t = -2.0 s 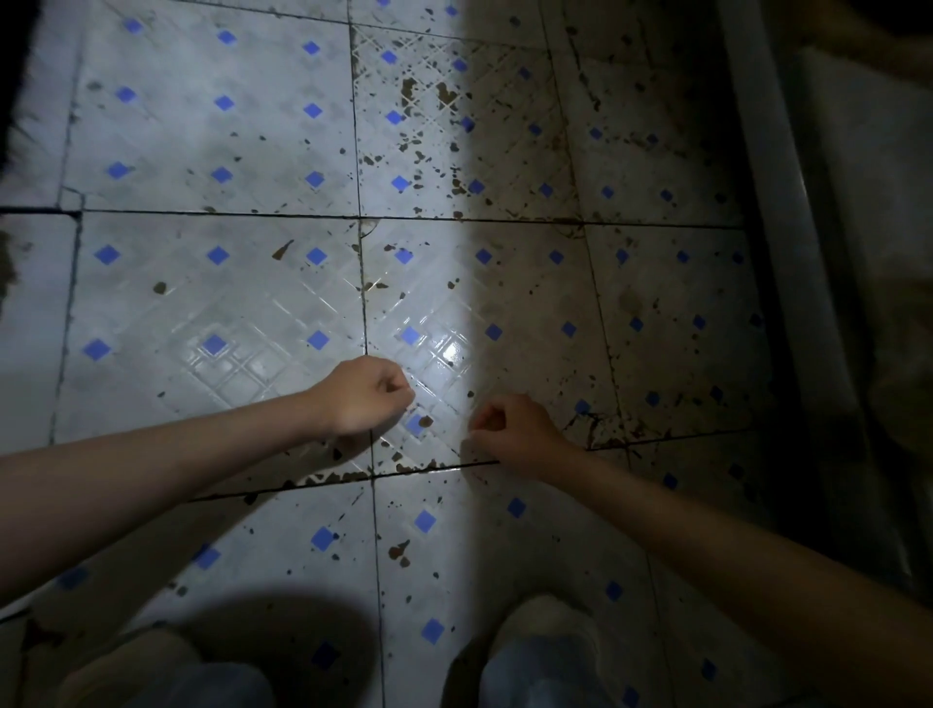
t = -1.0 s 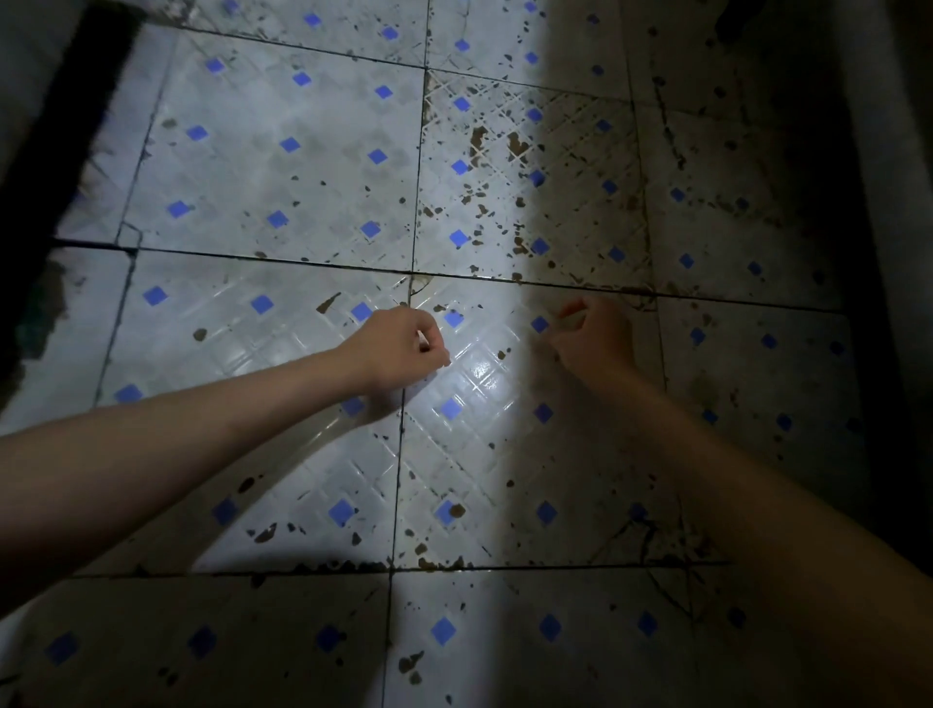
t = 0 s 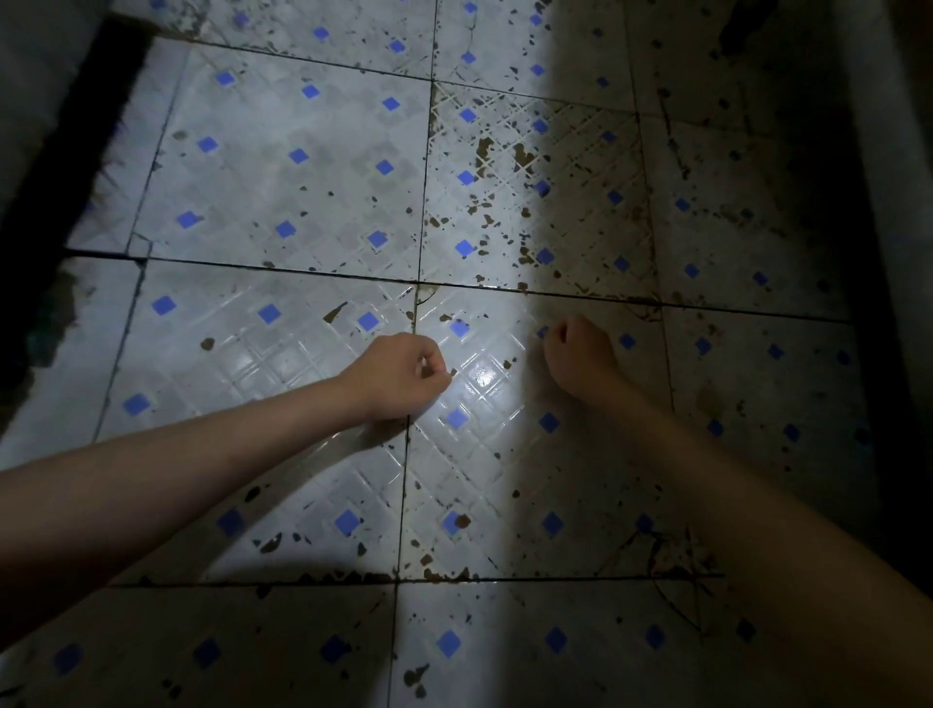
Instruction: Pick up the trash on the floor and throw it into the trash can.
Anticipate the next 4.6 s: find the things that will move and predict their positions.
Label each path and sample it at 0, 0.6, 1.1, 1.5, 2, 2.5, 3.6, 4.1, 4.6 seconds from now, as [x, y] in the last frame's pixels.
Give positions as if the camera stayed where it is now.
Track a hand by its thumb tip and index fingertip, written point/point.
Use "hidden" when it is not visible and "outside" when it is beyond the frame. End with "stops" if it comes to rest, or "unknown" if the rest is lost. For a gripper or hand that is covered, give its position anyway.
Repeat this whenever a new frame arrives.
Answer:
left hand: [449, 372]/[441, 379] [430, 412]/[423, 417] [413, 430]/[409, 433] [401, 433]/[397, 436] [389, 439]/[383, 443] [383, 446]/[378, 453] [400, 401]/[393, 398] [378, 387]/[366, 394] [366, 429]/[354, 451]
right hand: [555, 327]/[557, 337] [545, 394]/[532, 398] [513, 444]/[501, 429] [474, 448]/[491, 431] [448, 427]/[458, 426] [474, 446]/[469, 453] [448, 457]/[450, 457] [453, 461]/[455, 461] [445, 479]/[446, 483]

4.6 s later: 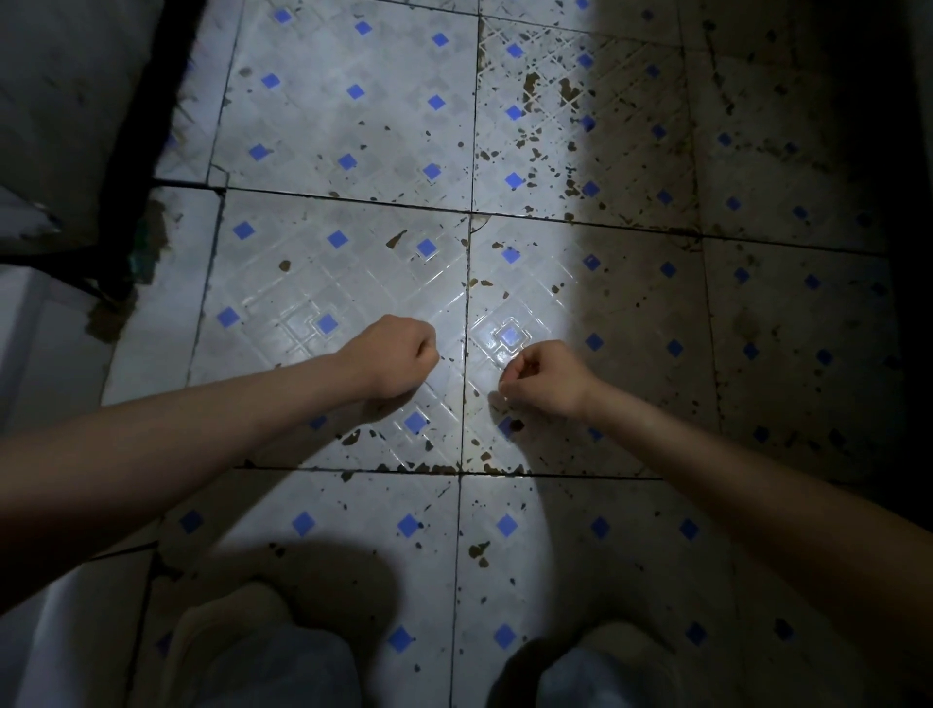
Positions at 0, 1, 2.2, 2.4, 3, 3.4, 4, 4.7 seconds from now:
left hand: [429, 342]/[419, 362] [382, 282]/[338, 341] unknown

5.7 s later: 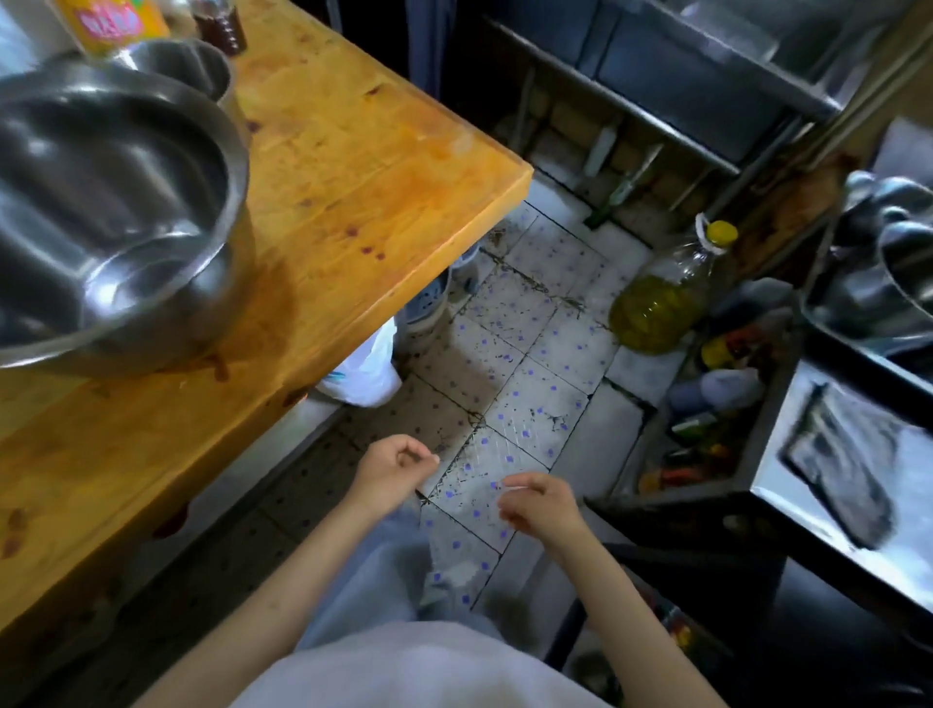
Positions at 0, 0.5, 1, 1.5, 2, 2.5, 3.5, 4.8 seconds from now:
small pale scrap of trash: [436, 458] [509, 349] hidden hidden hidden hidden hidden hidden
left hand: [435, 459]/[430, 464] [508, 351]/[505, 350] [586, 274]/[585, 272] [601, 201]/[601, 200] [585, 127]/[584, 126] [560, 116]/[565, 107] [468, 174]/[469, 168] [470, 203]/[456, 207]
right hand: [499, 505]/[501, 488] [550, 388]/[557, 371] [633, 294]/[639, 280] [642, 211]/[647, 198] [627, 130]/[628, 120] [603, 98]/[594, 91] [488, 148]/[478, 150] [468, 170]/[459, 172]

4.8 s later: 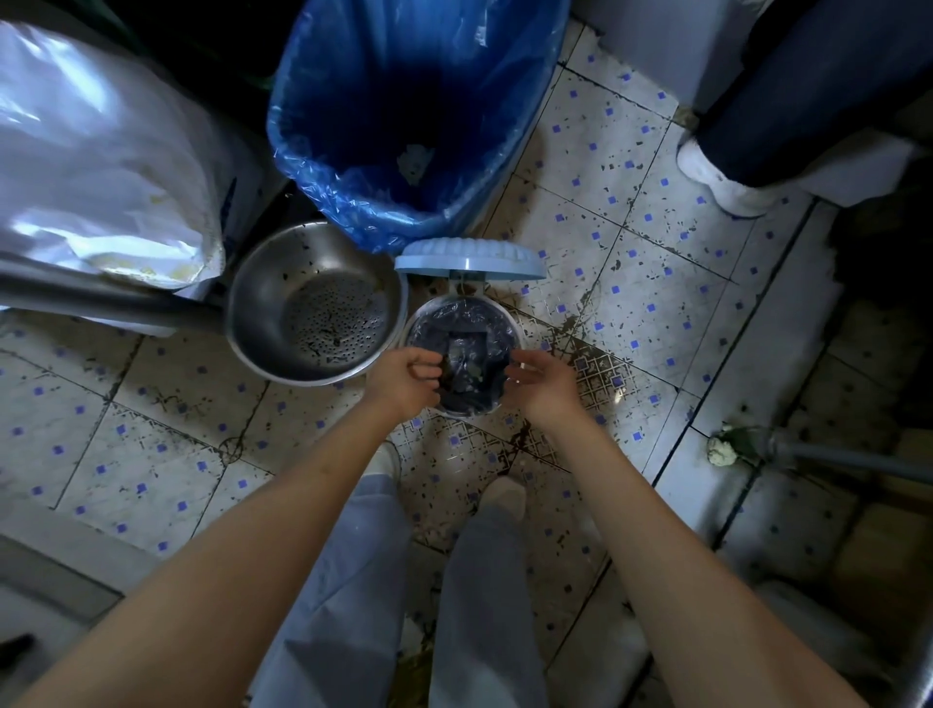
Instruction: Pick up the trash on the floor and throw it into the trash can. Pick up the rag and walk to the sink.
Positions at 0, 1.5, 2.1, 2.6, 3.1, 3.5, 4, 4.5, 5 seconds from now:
left hand: [426, 403]/[430, 373] [375, 659]/[360, 521] outside/[470, 577] unknown
right hand: [507, 384]/[505, 364] outside/[624, 544] outside/[924, 585] unknown

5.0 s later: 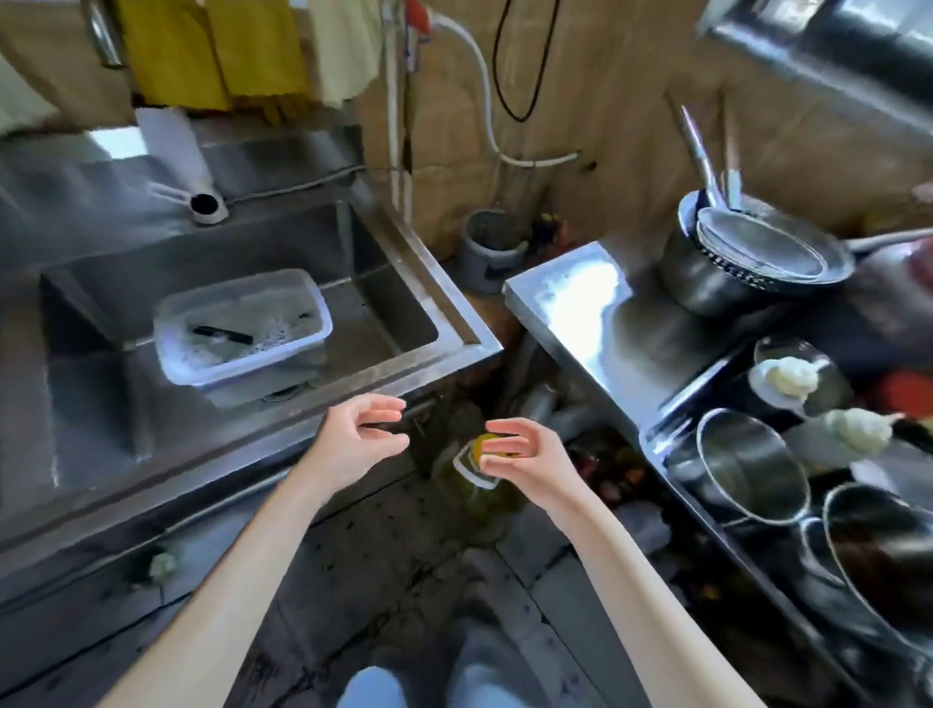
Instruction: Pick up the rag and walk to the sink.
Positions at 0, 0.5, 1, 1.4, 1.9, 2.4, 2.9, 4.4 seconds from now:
left hand: [409, 438]/[409, 409] [580, 499]/[585, 467] [736, 589]/[753, 557] [844, 679]/[866, 647] outside outside outside outside
right hand: [476, 457]/[483, 424] [633, 544]/[641, 508] [785, 662]/[796, 624] outside outside outside outside outside

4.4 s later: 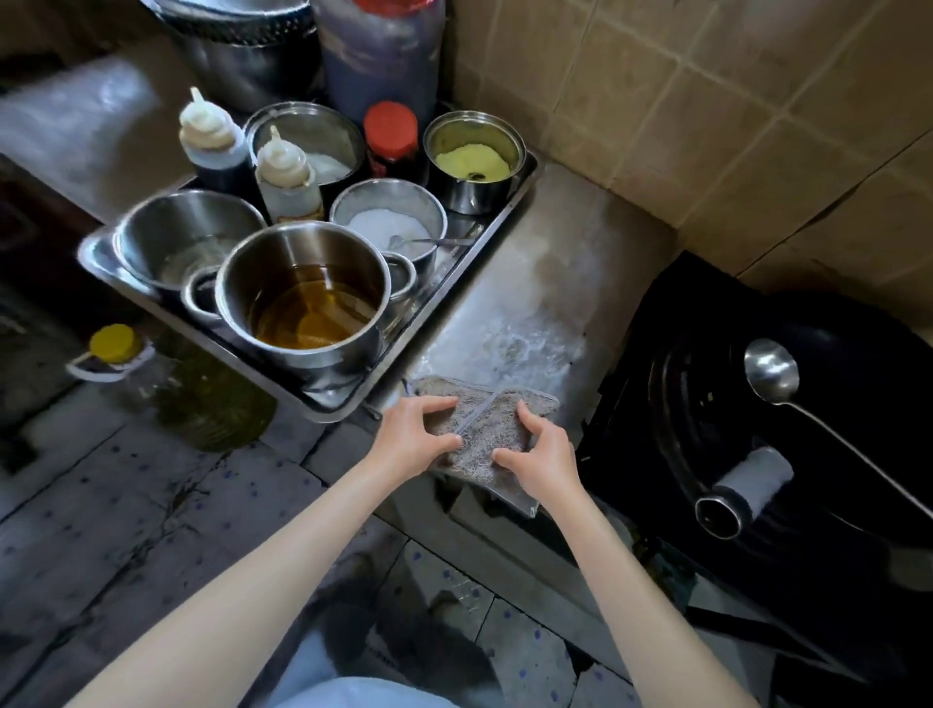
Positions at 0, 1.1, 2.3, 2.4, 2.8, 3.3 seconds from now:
gray rag: [484, 431] [145, 482] outside outside outside outside
left hand: [463, 436]/[458, 393] [113, 521]/[76, 485] outside outside outside outside
right hand: [490, 453]/[520, 397] [153, 499]/[151, 420] outside outside outside outside

